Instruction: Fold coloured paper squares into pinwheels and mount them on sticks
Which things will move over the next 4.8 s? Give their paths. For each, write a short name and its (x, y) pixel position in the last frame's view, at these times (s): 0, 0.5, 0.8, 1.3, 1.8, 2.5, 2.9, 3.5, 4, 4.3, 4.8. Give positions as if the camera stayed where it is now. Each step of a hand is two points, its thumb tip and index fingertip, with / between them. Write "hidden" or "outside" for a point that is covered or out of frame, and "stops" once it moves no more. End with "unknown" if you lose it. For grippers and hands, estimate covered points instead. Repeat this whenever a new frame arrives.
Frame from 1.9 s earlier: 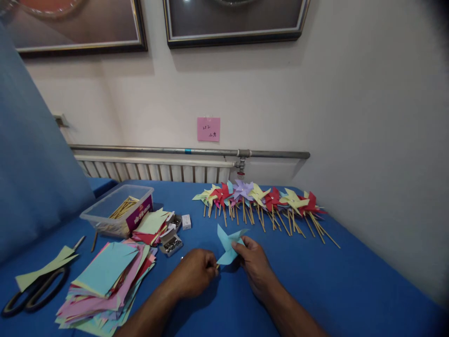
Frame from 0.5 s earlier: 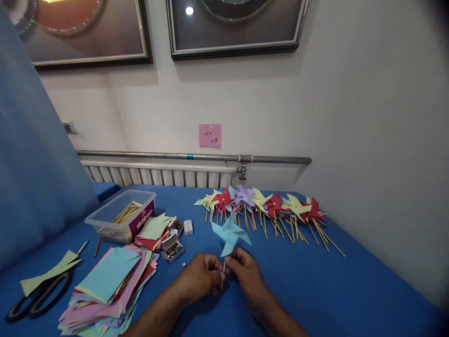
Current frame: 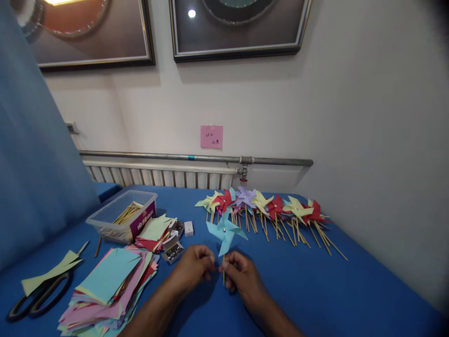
light blue paper pinwheel on a stick: (225, 232) (214, 239) (217, 238) (218, 236) (216, 236) (215, 238) (216, 236) (215, 238) (213, 238) (217, 235) (208, 241)
left hand: (219, 259)/(213, 261) (201, 232)/(195, 238) (208, 244)/(201, 246) (208, 245)/(203, 247) (217, 255)/(212, 257) (202, 237)/(198, 244) (208, 238)/(206, 249) (200, 236)/(197, 241) (200, 236)/(195, 241) (209, 247)/(207, 251) (192, 224)/(192, 235)
right hand: (220, 259)/(223, 267) (212, 270)/(217, 279) (213, 266)/(217, 275) (214, 265)/(219, 274) (215, 266)/(218, 274) (214, 269)/(218, 274) (215, 266)/(218, 274) (215, 269)/(218, 276) (216, 269)/(220, 276) (218, 264)/(221, 270) (215, 269)/(220, 276)

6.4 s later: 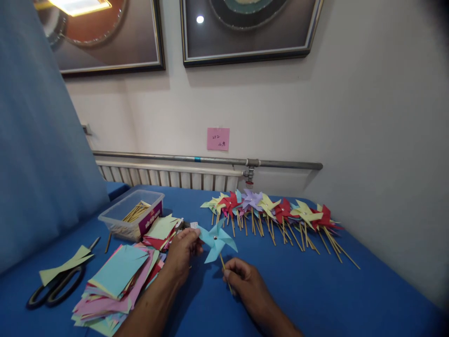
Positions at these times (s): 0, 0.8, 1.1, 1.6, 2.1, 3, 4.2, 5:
light blue paper pinwheel on a stick: (216, 241) (223, 236) (221, 237) (223, 236) (226, 238) (227, 232) stops
left hand: (203, 228)/(201, 238) (211, 244)/(209, 249) (220, 253)/(217, 259) (210, 229)/(209, 243) (208, 229)/(207, 242) (210, 234)/(206, 246) (200, 236)/(202, 246) (200, 237)/(202, 247)
right hand: (223, 269)/(225, 276) (224, 264)/(228, 271) (224, 265)/(227, 273) (224, 264)/(227, 272) (223, 261)/(227, 273) (226, 259)/(226, 268) (223, 263)/(229, 270) (222, 263)/(230, 270)

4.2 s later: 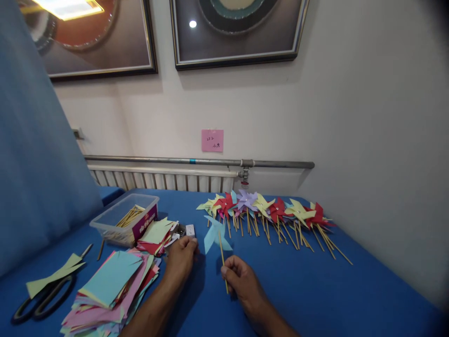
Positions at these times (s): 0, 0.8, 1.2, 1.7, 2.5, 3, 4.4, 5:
light blue paper pinwheel on a stick: (217, 236) (219, 235) (219, 234) (218, 234) (220, 236) (220, 236) (228, 227) (229, 228)

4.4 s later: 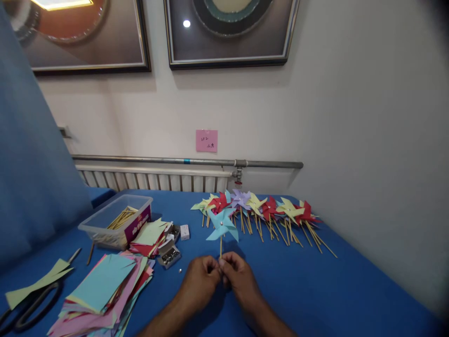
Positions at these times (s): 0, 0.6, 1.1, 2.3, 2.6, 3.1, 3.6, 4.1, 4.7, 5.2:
light blue paper pinwheel on a stick: (222, 226) (223, 227) (222, 226) (276, 206) (277, 209) stops
right hand: (217, 257)/(221, 265) (217, 260)/(221, 267) (216, 259)/(219, 267) (281, 229)/(278, 233) (279, 227)/(276, 230) (206, 270)/(208, 284) (206, 270)/(213, 289) (202, 273)/(213, 291) stops

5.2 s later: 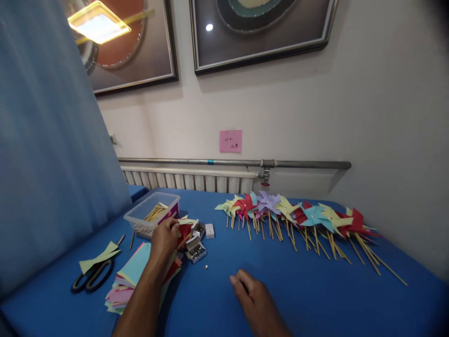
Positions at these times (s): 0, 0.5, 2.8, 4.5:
pale green slit paper square: (182, 221) (173, 221) (240, 270) (242, 272)
left hand: (176, 224)/(180, 225) (165, 218)/(166, 220) (232, 244)/(225, 258) (233, 243)/(226, 254)
right hand: (228, 273)/(241, 292) (228, 273)/(241, 293) (240, 263)/(235, 259) unknown

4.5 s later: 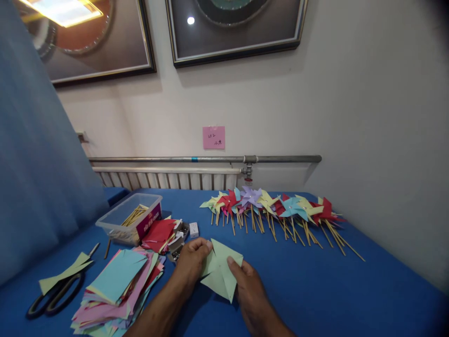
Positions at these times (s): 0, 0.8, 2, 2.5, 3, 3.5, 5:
left hand: (215, 240)/(209, 252) (213, 237)/(210, 251) (201, 232)/(203, 242) (210, 241)/(207, 238) (210, 244)/(210, 244) (214, 249)/(216, 253) (213, 246)/(210, 239)

